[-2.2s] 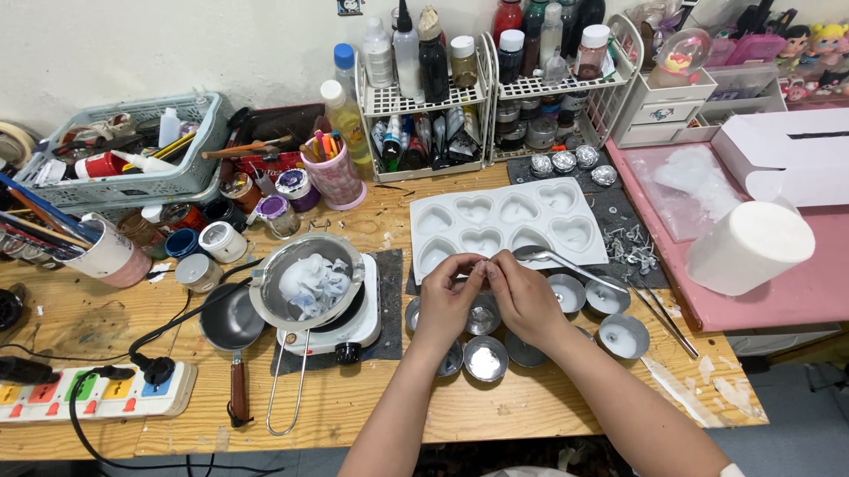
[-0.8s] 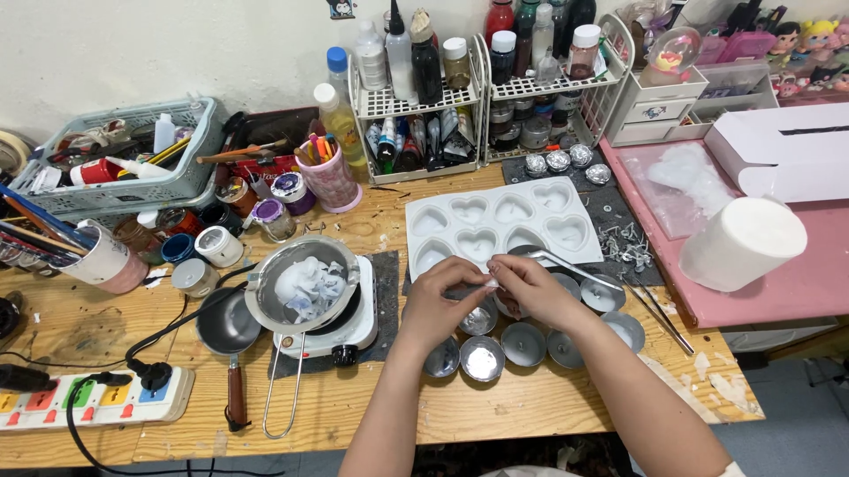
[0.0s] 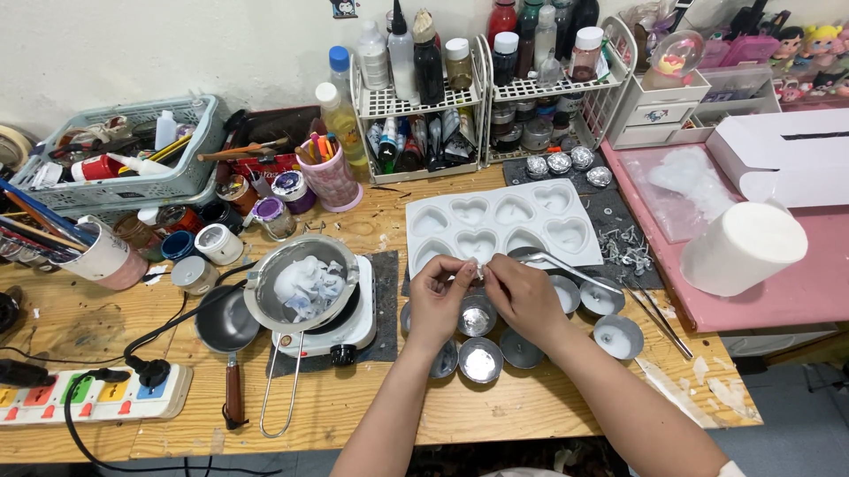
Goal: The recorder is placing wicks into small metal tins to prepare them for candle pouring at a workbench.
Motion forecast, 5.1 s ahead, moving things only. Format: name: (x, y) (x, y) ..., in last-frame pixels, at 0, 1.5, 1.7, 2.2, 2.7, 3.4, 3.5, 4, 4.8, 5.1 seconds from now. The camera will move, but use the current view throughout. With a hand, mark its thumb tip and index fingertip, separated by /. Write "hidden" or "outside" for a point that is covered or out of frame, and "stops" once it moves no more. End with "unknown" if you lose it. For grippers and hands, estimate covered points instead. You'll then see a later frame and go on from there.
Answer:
left hand: (472, 268)/(472, 269) (468, 264)/(467, 261) (471, 265)/(469, 261) (471, 268)/(469, 261) (475, 273)/(474, 267) (476, 275)/(475, 267) (473, 272)/(477, 265) (483, 274)/(477, 271) (485, 283)/(476, 278) (489, 282)/(477, 277)
right hand: (485, 276)/(493, 277) (474, 282)/(475, 255) (482, 274)/(485, 262) (493, 268)/(485, 268) (493, 273)/(483, 288) (489, 273)/(484, 289) (489, 273)/(484, 287) (488, 271)/(484, 282) (492, 278)/(483, 293) (491, 275)/(482, 291)

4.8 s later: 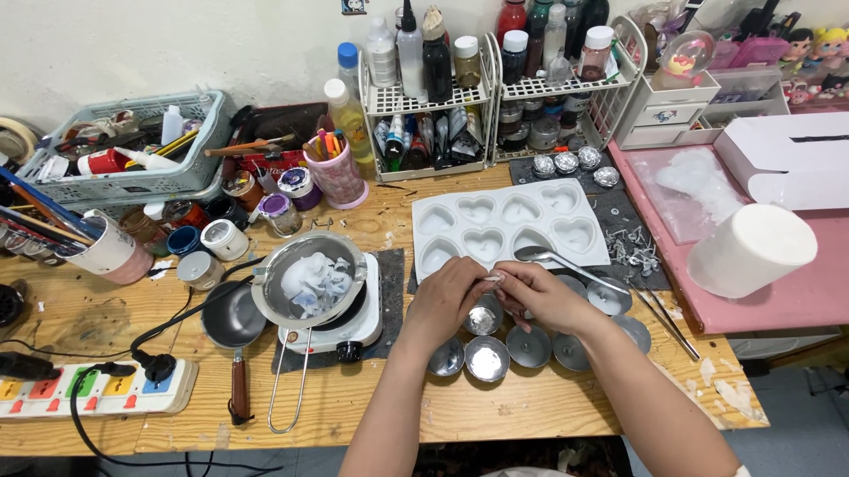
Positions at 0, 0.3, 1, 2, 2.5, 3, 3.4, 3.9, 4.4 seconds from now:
small wick with metal base: (492, 278) (493, 276) (496, 279) (492, 267) (492, 259) (475, 262) (477, 264) (635, 231) hidden
left hand: (492, 283)/(483, 278) (496, 283)/(484, 277) (489, 295)/(486, 284) (400, 281)/(386, 260) (483, 265)/(484, 258) (469, 260)/(471, 253) (463, 258)/(468, 253) (463, 257)/(472, 254) (453, 258)/(458, 251)
right hand: (498, 278)/(489, 294) (498, 275)/(488, 291) (499, 270)/(494, 284) (492, 261)/(494, 285) (493, 263)/(489, 282) (482, 273)/(477, 260) (489, 274)/(489, 263) (630, 233)/(643, 228) (563, 275)/(567, 257)

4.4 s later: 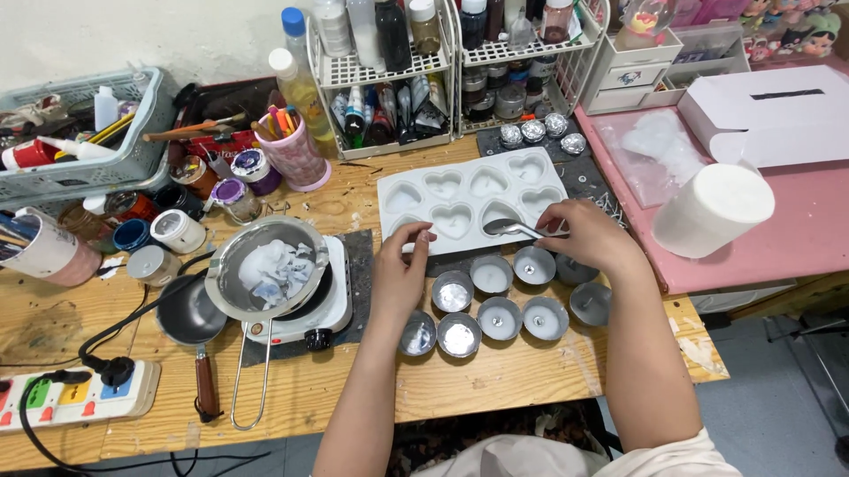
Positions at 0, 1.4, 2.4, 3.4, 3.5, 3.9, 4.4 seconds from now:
white silicone heart mold: (474, 203) (474, 202) (473, 200) (461, 208) stops
metal spoon: (536, 233) (571, 173) hidden hidden hidden hidden hidden
left hand: (425, 234)/(430, 226) (411, 247)/(385, 223) (403, 226)/(374, 217) (443, 206)/(419, 165) (443, 209)/(419, 164) (436, 209)/(423, 159) (442, 212)/(423, 174)
right hand: (538, 244)/(542, 226) (578, 194)/(583, 181) (576, 193)/(582, 170) (444, 171)/(447, 156) (442, 167)/(445, 154) (440, 164)/(441, 157) (435, 172)/(434, 156)

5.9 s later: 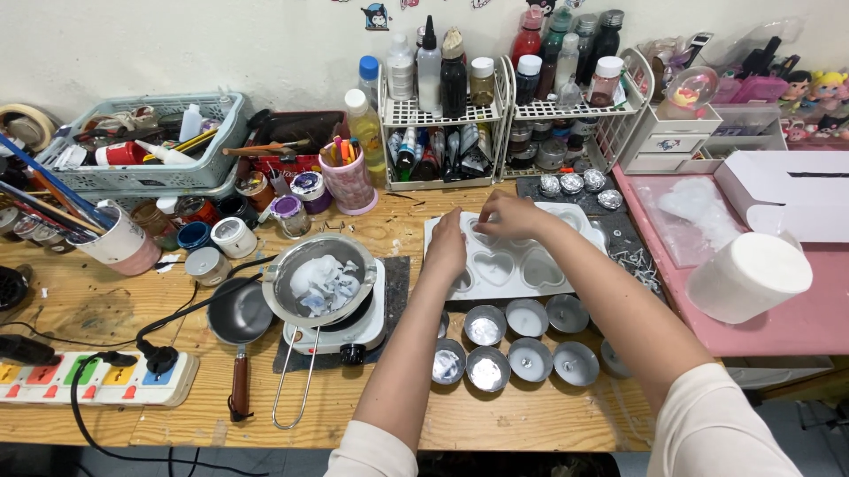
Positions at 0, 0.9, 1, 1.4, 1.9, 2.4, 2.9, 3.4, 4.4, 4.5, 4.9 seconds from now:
flat white wax piece: hidden (493, 206) (490, 211) (388, 242) (306, 303) stops
left hand: (459, 236)/(456, 207) (463, 242)/(462, 223) (467, 251)/(464, 233) (471, 264)/(460, 258) (466, 282)/(460, 257) (475, 308)/(473, 283) (428, 416)/(428, 396) (470, 402)/(446, 362) (456, 377)/(413, 338) (458, 381)/(415, 341) (446, 324)/(427, 298)
right hand: (476, 232)/(484, 226) (499, 198)/(497, 198) (493, 200)/(489, 198) (380, 237)/(382, 227) (335, 263)/(333, 248) (564, 261)/(569, 254) (655, 270)/(663, 271) (621, 279)/(627, 275) (601, 283)/(604, 280) (600, 285)/(604, 280) (611, 273)/(613, 264)

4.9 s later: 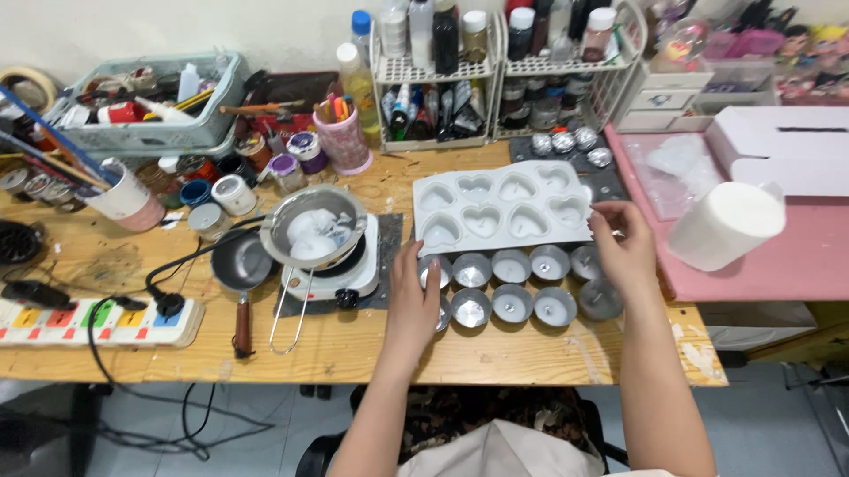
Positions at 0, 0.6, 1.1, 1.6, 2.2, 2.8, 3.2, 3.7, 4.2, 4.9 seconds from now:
white silicone heart mold: (503, 208) (498, 207) (502, 185) (499, 198) stops
left hand: (437, 263)/(420, 242) (422, 211)/(414, 199) (414, 186)/(415, 173) (469, 233)/(466, 210) (465, 227)/(467, 222) (460, 227)/(459, 224) (458, 224)/(453, 224) (457, 223)/(452, 220) (456, 228)/(441, 212) (459, 212)/(455, 216)
right hand: (593, 216)/(595, 209) (570, 193)/(580, 177) (589, 168)/(593, 157) (570, 192)/(571, 181) (530, 213)/(528, 204) (487, 205)/(481, 194) (480, 202)/(479, 201) (475, 194)/(467, 187) (331, 207)/(326, 199) (488, 243)/(487, 224)

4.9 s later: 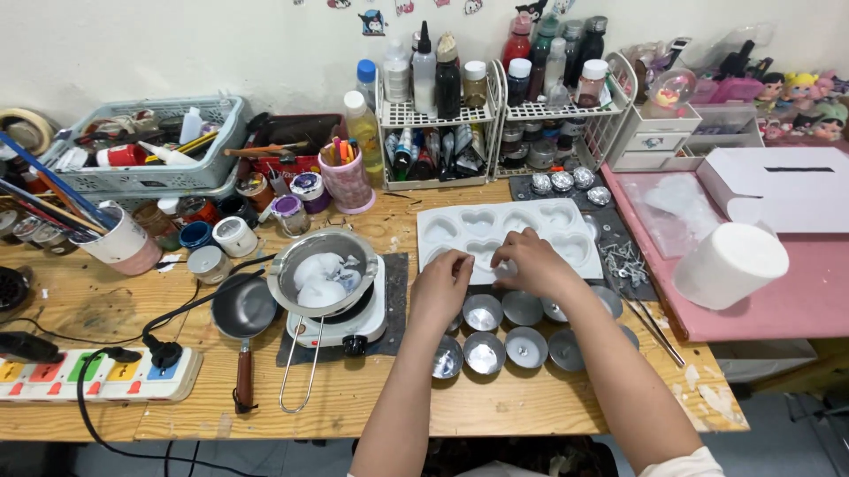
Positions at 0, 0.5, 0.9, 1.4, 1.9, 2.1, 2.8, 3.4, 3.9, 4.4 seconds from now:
left hand: (472, 260)/(467, 263) (493, 262)/(498, 258) (481, 234)/(490, 238) (483, 245)/(487, 244) (480, 249)/(482, 248) (480, 250)/(484, 249) (475, 256)/(478, 258) (479, 253)/(482, 246) stops
right hand: (499, 288)/(498, 269) (499, 252)/(505, 240) (501, 260)/(504, 243) (503, 252)/(498, 234) (499, 262)/(501, 220) (496, 264)/(504, 216) (496, 270)/(504, 217) (496, 249)/(498, 224) (485, 240)/(489, 237) (488, 245)/(488, 235)

